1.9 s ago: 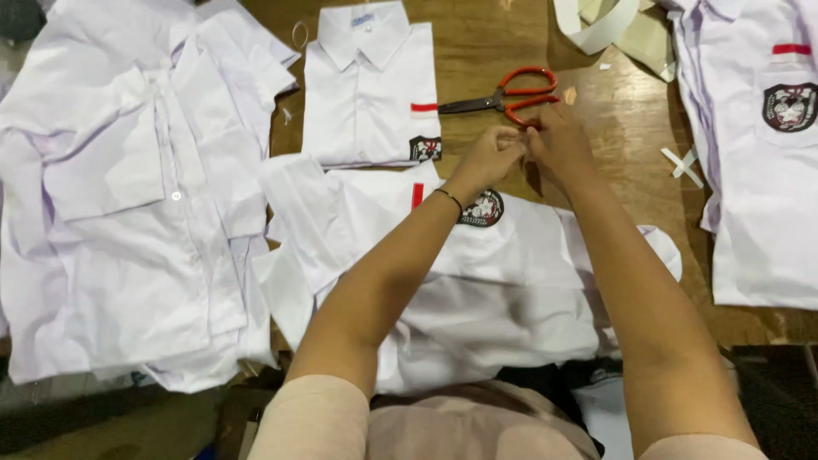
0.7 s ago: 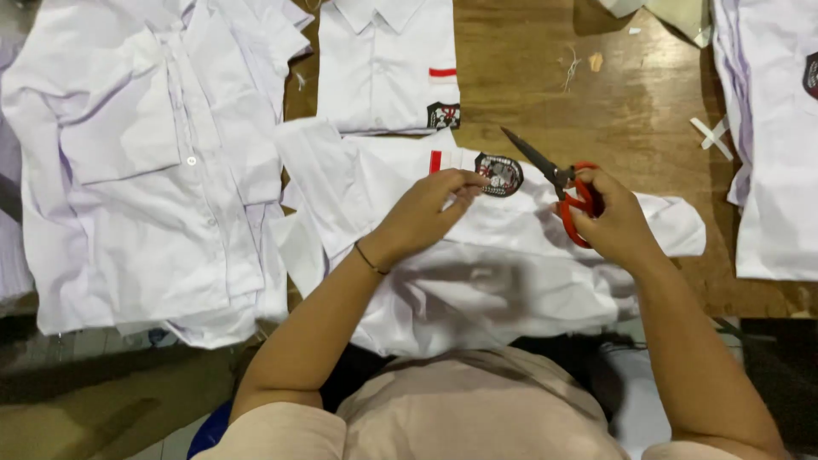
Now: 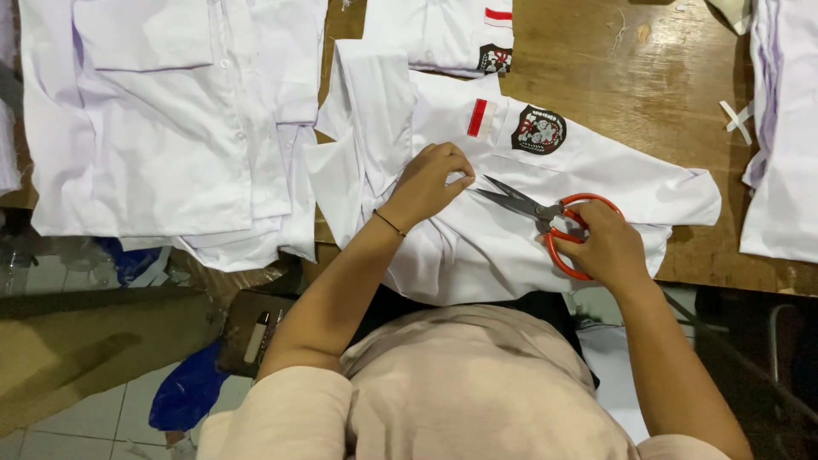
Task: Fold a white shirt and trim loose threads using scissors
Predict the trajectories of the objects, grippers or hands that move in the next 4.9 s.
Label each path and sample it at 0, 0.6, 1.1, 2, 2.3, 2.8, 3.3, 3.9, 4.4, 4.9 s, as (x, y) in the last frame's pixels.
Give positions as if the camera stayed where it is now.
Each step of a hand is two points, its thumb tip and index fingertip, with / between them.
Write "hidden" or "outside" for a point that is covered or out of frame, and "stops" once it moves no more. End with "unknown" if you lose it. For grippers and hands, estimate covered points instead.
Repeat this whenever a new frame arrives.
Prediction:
red-handled scissors: (544, 215) (529, 210) (530, 211) (613, 214) (631, 217) (660, 237) (653, 251) (659, 255) (655, 258) (650, 252)
white shirt with badge and flag patch: (492, 192) (491, 191) (490, 191) (512, 201) (508, 200) (498, 198) stops
left hand: (468, 184)/(470, 179) (466, 176)/(463, 175) (467, 177)/(464, 178) (505, 200)/(504, 192) (570, 208)/(575, 204) (580, 207)/(577, 206) (585, 191)/(581, 202) (589, 207)/(584, 210) (585, 206)/(590, 198) (581, 201)/(582, 204)
right hand: (552, 243)/(570, 214) (541, 235)/(555, 210) (540, 236)/(553, 212) (604, 238)/(620, 222) (622, 244)/(639, 226) (646, 264)/(666, 244) (646, 276)/(667, 265) (651, 283)/(674, 272) (652, 286)/(674, 265) (648, 277)/(671, 254)

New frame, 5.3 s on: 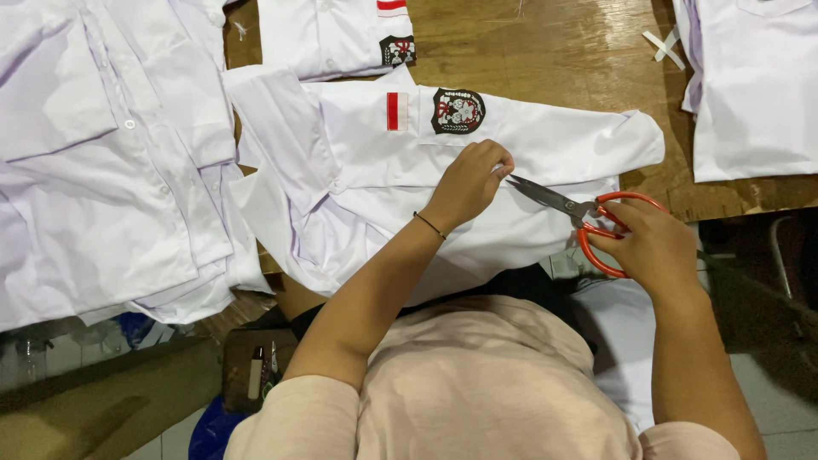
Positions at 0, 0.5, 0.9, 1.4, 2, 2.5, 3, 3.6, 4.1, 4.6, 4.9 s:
red-handled scissors: (578, 211) (577, 213) (578, 213) (575, 212) (580, 210) (597, 200) (602, 195) (571, 143) (550, 116) (578, 127) (598, 218)
left hand: (508, 166)/(507, 170) (506, 167)/(505, 170) (497, 175)/(508, 167) (496, 177)/(513, 151) (495, 176)/(512, 151) (512, 179)/(514, 166) (517, 189)/(518, 172) (517, 160)/(519, 156) (523, 179)/(527, 162) (513, 164)/(513, 160) (511, 164)/(518, 165)
right hand: (584, 235)/(606, 214) (587, 237)/(605, 213) (583, 239)/(607, 215) (580, 239)/(601, 215) (584, 238)/(603, 212) (599, 230)/(620, 202) (611, 225)/(619, 204) (534, 179)/(573, 157) (547, 157)/(559, 142) (566, 162)/(590, 150) (598, 252)/(624, 228)

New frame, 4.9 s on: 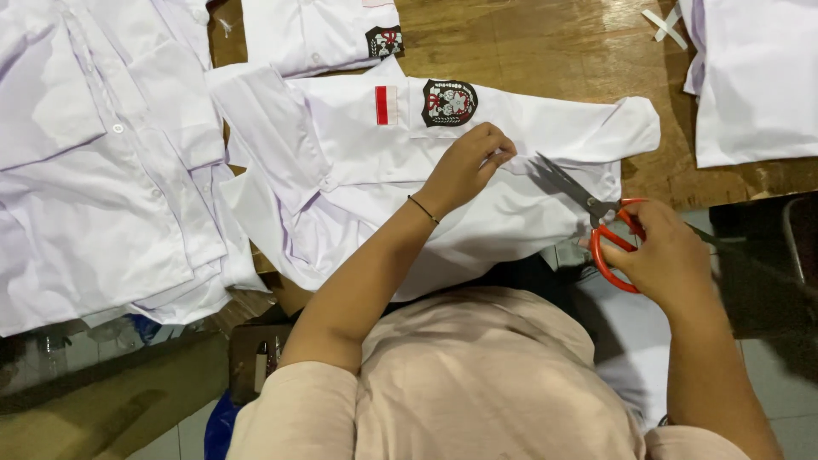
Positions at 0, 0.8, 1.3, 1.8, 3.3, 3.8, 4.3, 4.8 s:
red-handled scissors: (597, 208) (570, 206) (573, 207) (574, 208) (567, 197) (569, 197) (591, 184) (571, 192)
left hand: (505, 155)/(512, 156) (495, 158)/(510, 126) (493, 160)/(508, 128) (495, 157)/(508, 130) (492, 158)/(501, 117) (492, 170)/(504, 132) (495, 164)/(506, 136) (505, 156)/(507, 141)
right hand: (596, 243)/(624, 219) (566, 229)/(597, 210) (568, 231)/(600, 216) (569, 231)/(600, 217) (567, 224)/(594, 197) (568, 223)/(595, 197) (592, 214)/(612, 187) (572, 221)/(597, 197)

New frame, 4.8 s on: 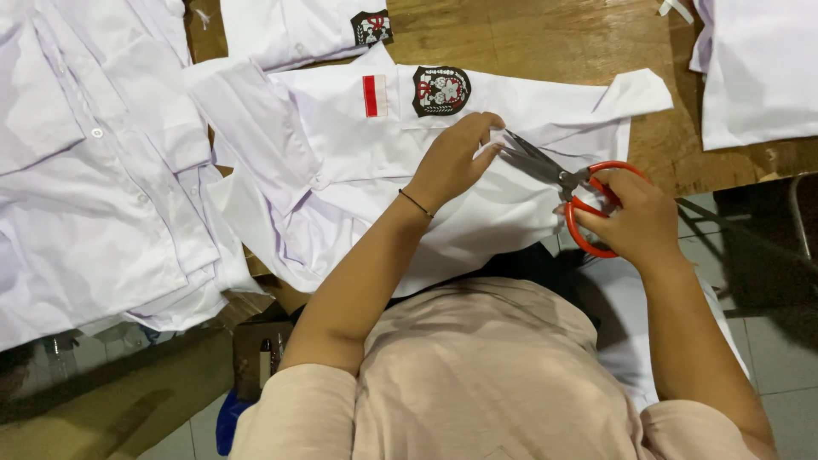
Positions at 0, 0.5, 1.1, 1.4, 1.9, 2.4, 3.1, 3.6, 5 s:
red-handled scissors: (569, 181) (622, 161) (605, 175) (596, 172) (593, 170) (595, 173) (610, 175) (610, 179) (598, 174)
left hand: (499, 147)/(501, 132) (550, 117)/(542, 84) (543, 141)/(547, 104) (539, 150)/(542, 102) (541, 149)/(530, 84) (536, 146)/(541, 101) (537, 121)/(540, 121) (536, 129)/(535, 100) (546, 141)/(538, 107)
right hand: (570, 211)/(596, 186) (603, 193)/(632, 174) (597, 207)/(635, 179) (594, 203)/(627, 172) (589, 201)/(620, 168) (589, 202)/(622, 174) (601, 204)/(635, 182) (609, 211)/(632, 186) (600, 201)/(626, 183)

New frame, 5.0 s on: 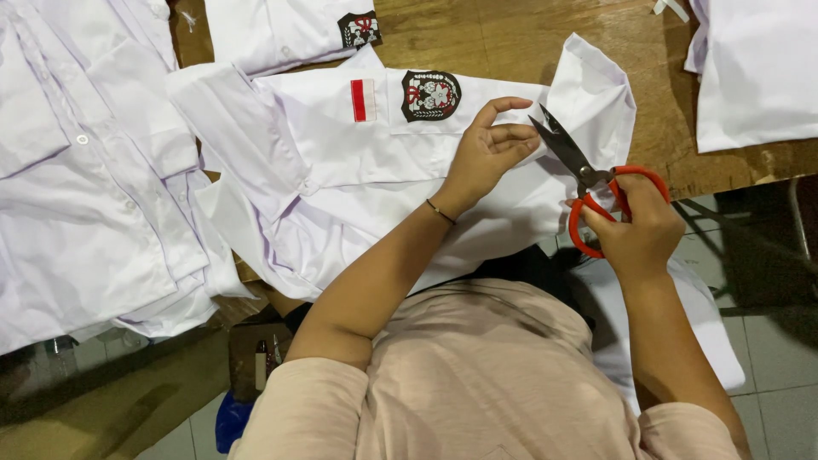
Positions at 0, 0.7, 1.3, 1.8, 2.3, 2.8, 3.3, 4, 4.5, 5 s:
red-handled scissors: (589, 176) (593, 170) (575, 162) (541, 148) (460, 149) (496, 109) (479, 99) (494, 133) (475, 166) (448, 187)
white shirt with badge and flag patch: (417, 180) (416, 181) (413, 181) (397, 185) (376, 198) (368, 187) (376, 185) (371, 199) stops
left hand: (535, 144)/(528, 109) (529, 139)/(525, 109) (530, 148)/(528, 109) (340, 147)/(340, 126) (267, 225)/(278, 184) (227, 175)/(237, 184) (238, 144)/(230, 154) (345, 190)/(346, 171) (359, 181)/(357, 182) (359, 170)/(354, 162)
right hand: (592, 203)/(617, 185) (582, 202)/(613, 180) (578, 193)/(603, 170) (531, 183)/(555, 159) (459, 193)/(480, 162) (493, 142)/(513, 127) (490, 127)/(502, 112) (475, 157)/(516, 140) (467, 191)/(492, 169) (468, 214)/(474, 189)

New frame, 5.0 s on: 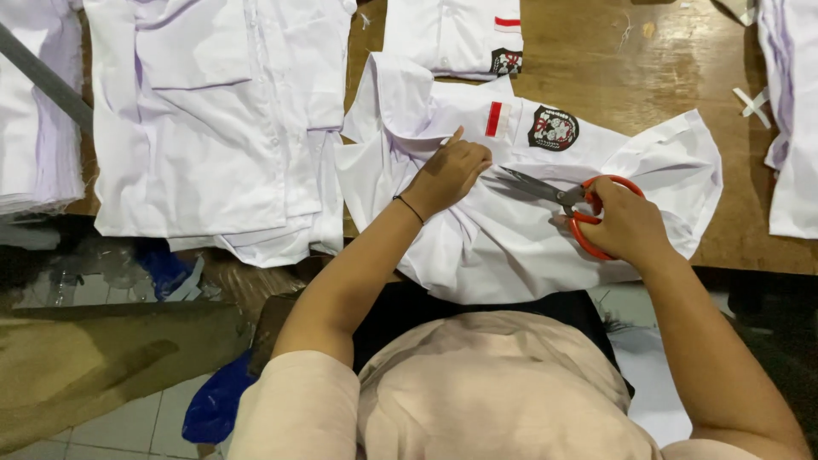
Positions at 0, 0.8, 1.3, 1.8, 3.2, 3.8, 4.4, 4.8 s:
red-handled scissors: (567, 198) (570, 200) (561, 188) (550, 177) (550, 189) (550, 192) (550, 186) (544, 189)
left hand: (492, 166)/(488, 159) (491, 167)/(490, 170) (480, 145)/(478, 155) (460, 152)/(481, 134) (472, 169)/(490, 145) (473, 168)/(490, 143) (472, 169)/(491, 141) (464, 169)/(489, 139)
right hand: (581, 225)/(591, 205) (563, 221)/(592, 199) (554, 210)/(588, 186) (545, 200)/(580, 179) (545, 213)/(582, 203) (546, 217)/(583, 203) (543, 209)/(577, 190) (537, 211)/(575, 198)

